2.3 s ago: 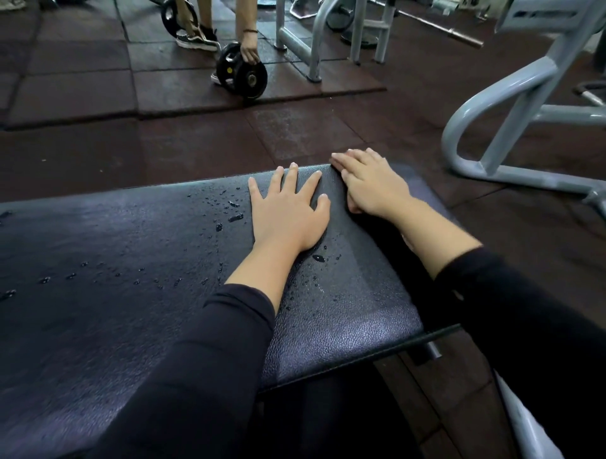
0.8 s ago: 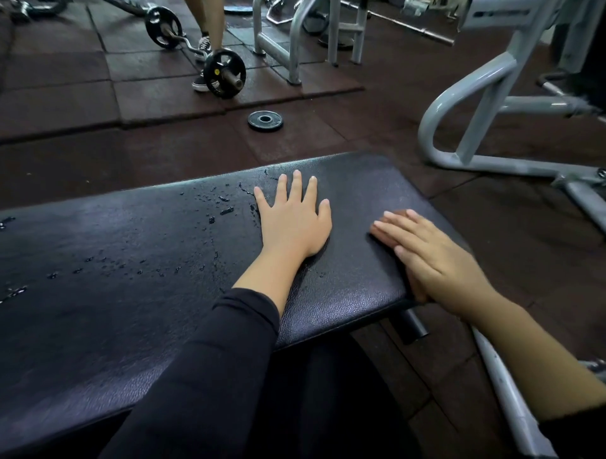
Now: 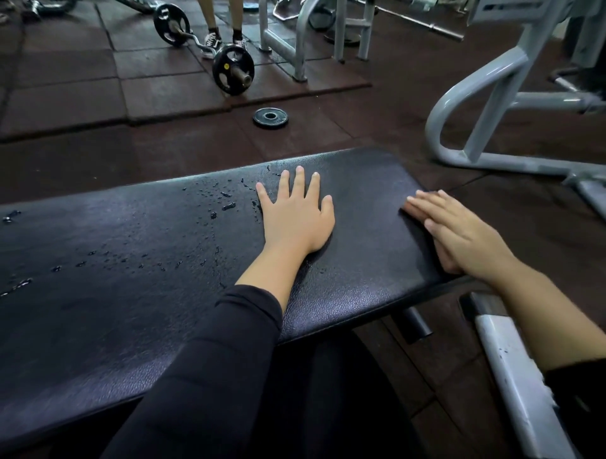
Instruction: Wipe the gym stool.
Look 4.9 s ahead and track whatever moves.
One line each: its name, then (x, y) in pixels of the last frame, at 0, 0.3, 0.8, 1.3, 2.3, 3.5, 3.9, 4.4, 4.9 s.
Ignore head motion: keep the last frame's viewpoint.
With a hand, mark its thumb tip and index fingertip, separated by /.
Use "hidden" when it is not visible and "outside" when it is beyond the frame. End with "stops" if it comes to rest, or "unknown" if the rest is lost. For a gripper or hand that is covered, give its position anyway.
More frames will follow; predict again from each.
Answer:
small brown cleaning cloth: (436, 230) (375, 249) (397, 219) (376, 220) (316, 305) (278, 237) (272, 174) (236, 190) (253, 213)
left hand: (326, 194)/(314, 169) (325, 194)/(314, 170) (326, 256)/(316, 219) (259, 267)/(263, 228) (240, 262)/(240, 225) (221, 227)/(204, 196) (220, 226)/(203, 195) stops
right hand: (425, 221)/(405, 202) (364, 242)/(344, 215) (385, 212)/(370, 188) (366, 212)/(351, 189) (328, 317)/(294, 293) (265, 233)/(241, 210) (264, 162)/(254, 160) (222, 178)/(213, 164) (236, 202)/(228, 178)

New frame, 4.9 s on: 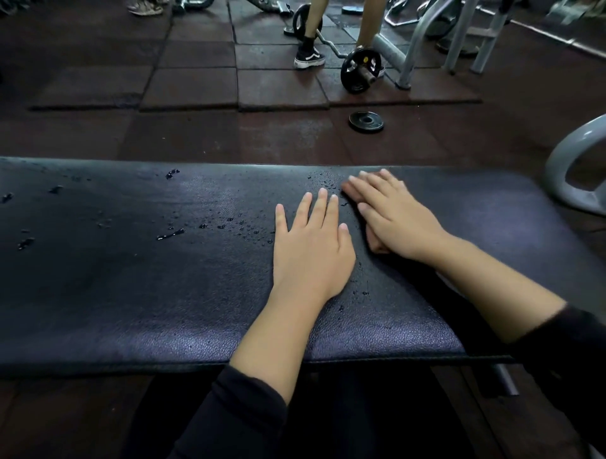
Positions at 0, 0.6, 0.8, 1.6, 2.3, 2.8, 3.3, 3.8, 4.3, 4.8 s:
small brown cleaning cloth: (371, 214) (378, 207) (350, 195) (286, 181) (282, 204) (287, 185) (359, 199) (342, 257) (373, 298) (335, 337)
left hand: (341, 220)/(332, 186) (343, 222)/(335, 190) (290, 233)/(276, 195) (227, 228)/(215, 194) (228, 228)/(215, 193) (229, 226)/(216, 193) (230, 225)/(217, 193) (228, 225)/(217, 194) (224, 224)/(216, 194) (223, 225)/(217, 194)
right hand: (359, 200)/(353, 175) (372, 197)/(366, 170) (344, 183)/(338, 159) (280, 170)/(266, 154) (274, 197)/(251, 177) (279, 181)/(259, 162) (352, 191)/(332, 173) (333, 251)/(310, 221) (371, 299)/(336, 275) (347, 345)/(304, 322)

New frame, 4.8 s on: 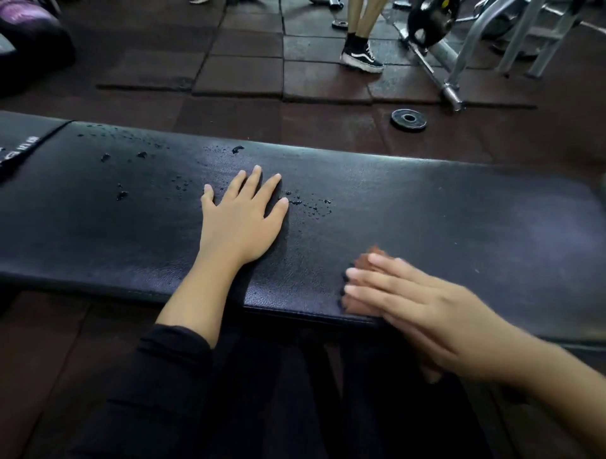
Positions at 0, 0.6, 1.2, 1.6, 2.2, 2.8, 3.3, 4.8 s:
small brown cleaning cloth: (381, 301) (361, 287) (370, 218) (342, 204) (306, 206) (257, 271) (197, 277) (276, 205)
left hand: (282, 197)/(277, 170) (279, 194)/(278, 170) (281, 196)/(276, 169) (181, 249)/(204, 228) (134, 235)/(170, 210) (134, 236)/(168, 206) (136, 234)/(165, 205) (128, 207)/(152, 177)
right hand: (391, 309)/(352, 286) (364, 293)/(327, 275) (364, 208)/(342, 187) (339, 189)/(327, 169) (300, 198)/(295, 172) (257, 273)/(242, 245) (196, 287)/(181, 256) (266, 195)/(265, 175)

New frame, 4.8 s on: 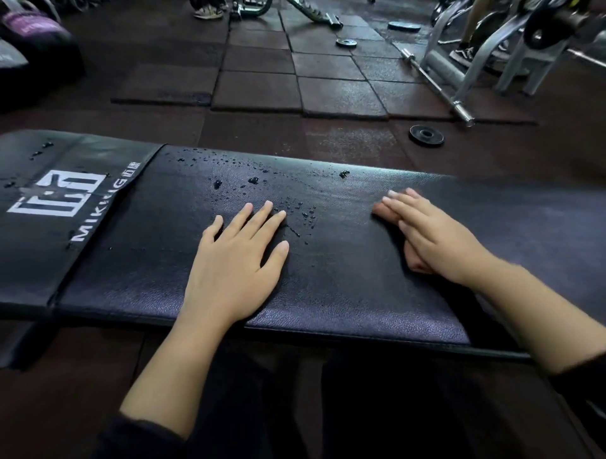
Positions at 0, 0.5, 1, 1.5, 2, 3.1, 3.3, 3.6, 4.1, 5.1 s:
small brown cleaning cloth: (405, 232) (385, 214) (326, 228) (291, 190) (332, 202) (317, 182) (310, 201) (304, 196) (223, 309) (191, 293)
left hand: (284, 241)/(283, 206) (283, 240)/(282, 205) (279, 233)/(267, 197) (273, 224)/(258, 189) (273, 223)/(256, 188) (273, 223)/(258, 191) (231, 219)/(224, 187) (169, 223)/(166, 191) (164, 218)/(166, 189) (155, 218)/(161, 189)
right hand: (400, 222)/(385, 201) (376, 206)/(362, 187) (314, 216)/(298, 197) (287, 186)/(270, 165) (328, 206)/(311, 178) (318, 179)/(305, 155) (308, 200)/(288, 174) (303, 196)/(284, 165) (232, 324)/(191, 307) (200, 298)/(156, 285)

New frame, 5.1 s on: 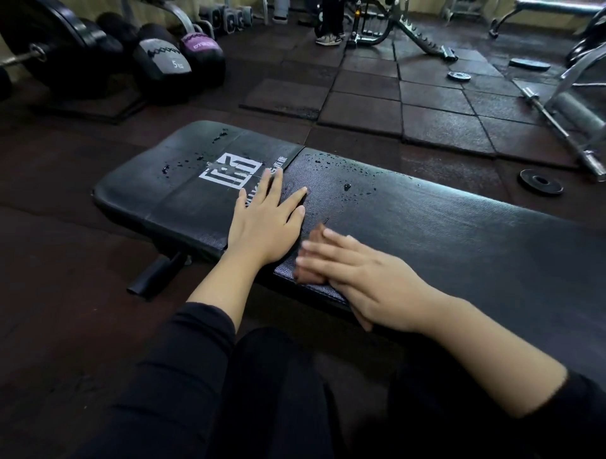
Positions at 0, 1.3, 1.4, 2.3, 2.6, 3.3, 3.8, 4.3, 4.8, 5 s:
small brown cleaning cloth: (327, 269) (369, 181) (355, 186) (316, 163) (353, 204) (338, 226) (336, 262) (310, 272) (274, 267) (296, 230)
left hand: (300, 203)/(305, 182) (303, 197)/(301, 173) (303, 196)/(300, 171) (300, 195)/(294, 171) (299, 196)/(295, 175) (238, 211)/(245, 190) (232, 213)/(242, 190) stops
right hand: (334, 275)/(301, 255) (365, 179)/(349, 163) (348, 183)/(333, 165) (318, 158)/(304, 143) (350, 200)/(335, 176) (331, 219)/(315, 195) (336, 268)/(306, 252) (315, 279)/(283, 265) (283, 277)/(246, 269) (294, 230)/(265, 220)

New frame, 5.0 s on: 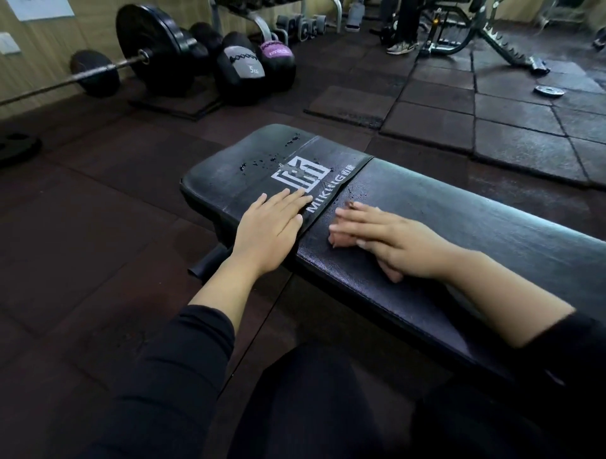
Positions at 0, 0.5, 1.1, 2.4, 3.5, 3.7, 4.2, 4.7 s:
small brown cleaning cloth: (360, 239) (374, 191) (318, 164) (309, 165) (313, 176) (305, 181) (269, 206) (267, 215)
left hand: (296, 214)/(310, 194) (295, 212)/(311, 192) (277, 169)/(282, 151) (276, 164)/(281, 145) (273, 164)/(279, 147) (264, 162)/(273, 153) (236, 174)/(252, 160) (236, 175)/(251, 160)
right hand: (358, 239)/(331, 225) (378, 183)/(364, 167) (313, 157)/(309, 139) (304, 156)/(299, 140) (309, 170)/(303, 149) (300, 177)/(291, 156) (259, 203)/(250, 186) (263, 216)/(248, 201)

